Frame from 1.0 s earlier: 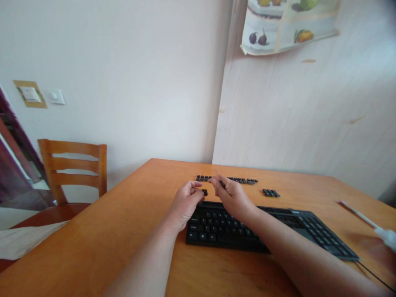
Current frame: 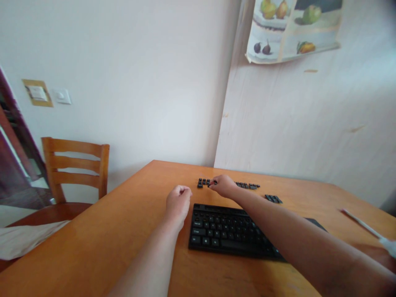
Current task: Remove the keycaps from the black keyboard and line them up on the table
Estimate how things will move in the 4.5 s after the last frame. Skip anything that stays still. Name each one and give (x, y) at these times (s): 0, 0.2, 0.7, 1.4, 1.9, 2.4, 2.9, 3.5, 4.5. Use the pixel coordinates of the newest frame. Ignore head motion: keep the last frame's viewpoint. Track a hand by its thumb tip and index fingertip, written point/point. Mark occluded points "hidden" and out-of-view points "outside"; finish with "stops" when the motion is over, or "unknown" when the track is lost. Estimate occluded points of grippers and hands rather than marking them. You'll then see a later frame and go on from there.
wire keycap puller with black handle: (215, 182) (212, 183) (210, 184) (210, 183) (220, 172) (229, 198) (222, 209) (215, 204) (231, 196)
black keycap: hidden hidden hidden hidden hidden hidden hidden (211, 217) (214, 204)
left hand: (190, 191)/(191, 192) (191, 191)/(192, 193) (191, 191)/(192, 193) (192, 192)/(193, 193) (193, 192)/(193, 193) (195, 193)/(196, 194) (198, 194)/(199, 197) (198, 194)/(199, 197) (204, 196)/(206, 196)
right hand: (211, 187)/(211, 187) (209, 188)/(209, 188) (208, 188)/(209, 189) (207, 188)/(208, 189) (215, 173)/(212, 180) (220, 204)/(218, 204) (215, 215)/(210, 218) (209, 213)/(213, 219) (220, 194)/(223, 200)

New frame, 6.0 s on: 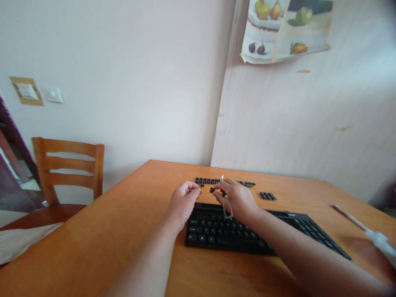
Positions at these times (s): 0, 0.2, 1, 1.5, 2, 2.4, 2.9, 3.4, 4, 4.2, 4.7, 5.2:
wire keycap puller with black handle: (224, 196) (223, 185) (212, 186) (212, 186) (212, 186) (222, 177) (227, 195) (221, 203) (222, 201) (224, 201) (232, 191) (231, 195)
black keycap: (212, 191) (215, 184) (207, 184) stops
black keycap: hidden hidden hidden hidden hidden hidden hidden (214, 215) (214, 215) (214, 215) (214, 197) (211, 198)
left hand: (200, 190)/(200, 191) (192, 187)/(193, 190) (192, 190)/(193, 192) (192, 190)/(193, 192) (192, 190)/(194, 193) (193, 190)/(194, 193) (195, 192)/(196, 195) (197, 193)/(198, 196) (200, 195)/(201, 199) (201, 196)/(201, 200) (212, 199)/(212, 194) (213, 200)/(210, 190)
right hand: (215, 193)/(215, 190) (217, 186)/(217, 185) (209, 186)/(210, 186) (209, 186)/(210, 187) (208, 186)/(209, 186) (216, 178)/(214, 181) (217, 198)/(218, 204) (213, 206)/(216, 213) (212, 205)/(217, 212) (214, 204)/(219, 211) (220, 188)/(224, 196) (220, 191)/(215, 186)

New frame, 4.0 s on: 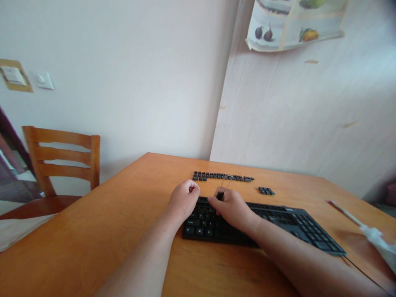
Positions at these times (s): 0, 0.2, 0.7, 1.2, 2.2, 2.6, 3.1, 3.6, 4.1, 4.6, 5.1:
wire keycap puller with black handle: (220, 196) (222, 195) (231, 185) (230, 189) (225, 188) (220, 180) (215, 179) (214, 180) (221, 171) (234, 188) (228, 198)
black keycap: (212, 209) (212, 208) (213, 191) (210, 192) (214, 184) (214, 179) (210, 179) stops
left hand: (198, 189)/(199, 193) (199, 190)/(200, 194) (211, 193)/(211, 188) (212, 194)/(209, 184) (204, 185)/(201, 179) (191, 182)/(191, 181) (193, 183)/(193, 184) (193, 184)/(193, 184) (193, 184)/(194, 185) (195, 186)/(196, 187) (197, 187)/(198, 190)
right hand: (210, 199)/(215, 206) (213, 198)/(217, 205) (219, 181)/(222, 190) (219, 185)/(214, 180) (217, 187)/(216, 183) (217, 181)/(216, 180) (212, 181)/(212, 180) (211, 181)/(211, 180) (213, 172)/(213, 175) (222, 190)/(225, 195) (217, 199)/(222, 208)

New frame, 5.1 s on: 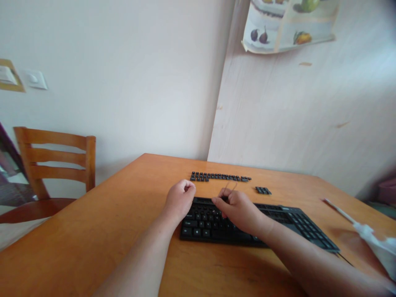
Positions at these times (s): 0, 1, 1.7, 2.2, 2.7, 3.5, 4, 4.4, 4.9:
wire keycap puller with black handle: (225, 198) (235, 191) (227, 199) (230, 189) (219, 181) (217, 180) (217, 180) (219, 176) (234, 185)
black keycap: (217, 210) (217, 200) (210, 194) (218, 185) (214, 179) stops
left hand: (195, 188)/(195, 190) (207, 195)/(209, 194) (211, 195)/(210, 187) (201, 185)/(198, 181) (191, 184)/(192, 185) (192, 186)/(193, 187) (193, 186)/(193, 187) (193, 186)/(193, 187) (196, 186)/(197, 188)
right hand: (214, 199)/(219, 208) (224, 188)/(226, 196) (217, 195)/(214, 189) (220, 188)/(219, 184) (216, 181)/(215, 180) (214, 181)/(213, 180) (214, 181)/(213, 180) (214, 177)/(214, 175) (222, 188)/(226, 192)

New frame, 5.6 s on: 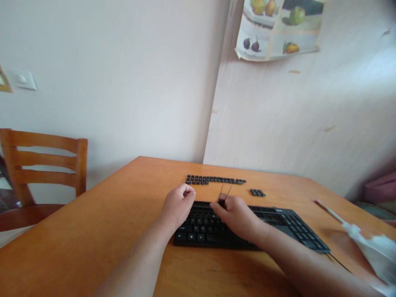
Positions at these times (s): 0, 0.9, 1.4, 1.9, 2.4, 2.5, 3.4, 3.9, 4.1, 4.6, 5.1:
wire keycap puller with black handle: (222, 202) (232, 195) (231, 194) (224, 209) (228, 186) (225, 183) (215, 184) (215, 184) (216, 184) (229, 181) (238, 192)
black keycap: (217, 214) (216, 207) (210, 201) (209, 201) (219, 184) (217, 183) (211, 183) stops
left hand: (194, 193)/(195, 196) (204, 200)/(205, 201) (211, 204)/(211, 198) (210, 203)/(209, 192) (190, 189)/(188, 185) (190, 189)/(188, 186) (190, 190)/(190, 191) (190, 190)/(190, 191) (190, 190)/(190, 191) (189, 189)/(189, 189) (186, 188)/(185, 189)
right hand: (212, 204)/(216, 212) (220, 194)/(224, 203) (218, 192)/(218, 196) (214, 207)/(210, 201) (221, 187)/(219, 185) (219, 185)/(218, 183) (213, 184)/(212, 184) (213, 184)/(212, 184) (213, 185)/(212, 184) (221, 180)/(219, 182) (226, 192)/(228, 197)

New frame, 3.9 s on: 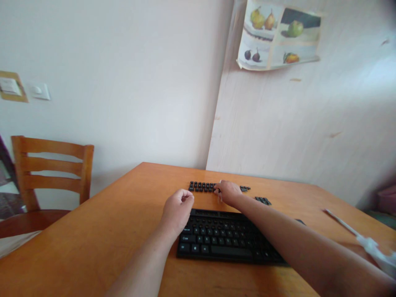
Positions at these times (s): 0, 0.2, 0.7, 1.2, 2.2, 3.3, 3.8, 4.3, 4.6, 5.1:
wire keycap puller with black handle: (219, 191) (219, 192) (233, 188) (243, 200) (231, 211) (241, 203) (241, 207) (235, 216) (245, 191) (227, 191)
black keycap: hidden hidden hidden hidden (227, 227) (224, 214) (218, 213) (219, 209) (233, 188) (222, 190)
left hand: (194, 197)/(194, 198) (194, 198)/(194, 198) (193, 196)/(192, 197) (189, 196)/(188, 197) (197, 201)/(197, 203) (220, 213)/(218, 207) (218, 214)/(217, 206) (216, 210)/(212, 200) (197, 195)/(195, 195) (195, 194)/(194, 196)
right hand: (217, 191)/(216, 191) (217, 192)/(215, 191) (225, 187)/(223, 189) (231, 201)/(233, 206) (225, 212)/(229, 221) (229, 202)/(233, 209) (229, 204)/(222, 200) (225, 213)/(221, 208) (234, 192)/(232, 190) (226, 192)/(223, 191)

